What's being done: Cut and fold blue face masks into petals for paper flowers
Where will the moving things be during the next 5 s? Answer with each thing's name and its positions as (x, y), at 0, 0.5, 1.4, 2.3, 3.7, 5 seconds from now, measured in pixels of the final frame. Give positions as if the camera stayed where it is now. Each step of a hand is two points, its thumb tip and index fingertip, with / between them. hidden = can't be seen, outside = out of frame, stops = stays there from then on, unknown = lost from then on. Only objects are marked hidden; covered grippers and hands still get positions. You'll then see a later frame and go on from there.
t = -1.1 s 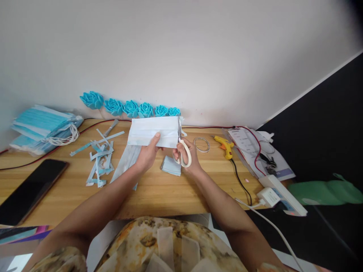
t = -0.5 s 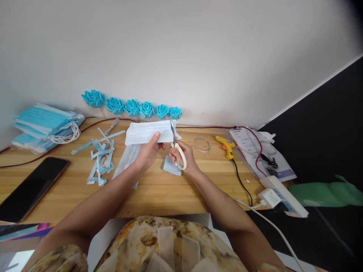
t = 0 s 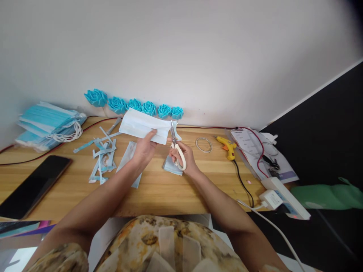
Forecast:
white-handled scissors: (176, 148) (176, 147) (179, 147) (182, 144) (185, 142) (194, 138)
light blue face mask sheet: (145, 125) (146, 126) (151, 129) (154, 134) (167, 134) (181, 135)
left hand: (157, 129)/(153, 121) (160, 127)/(159, 127) (163, 130)/(161, 128) (166, 133)/(166, 132) (174, 140)/(170, 138) (97, 144)/(101, 145)
right hand: (168, 149)/(166, 143) (168, 149)/(166, 143) (171, 146)/(172, 148) (175, 143)/(177, 153) (172, 146)/(175, 135) (185, 138)/(184, 130)

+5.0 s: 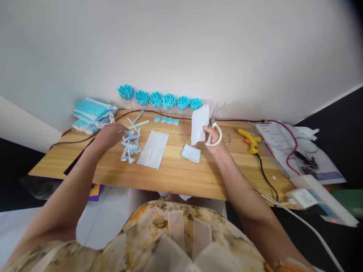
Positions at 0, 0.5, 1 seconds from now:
pile of mask edge strips: (131, 143) (132, 145) (129, 156)
left hand: (127, 131)/(129, 132) (133, 129)/(135, 129) (123, 143)/(127, 144)

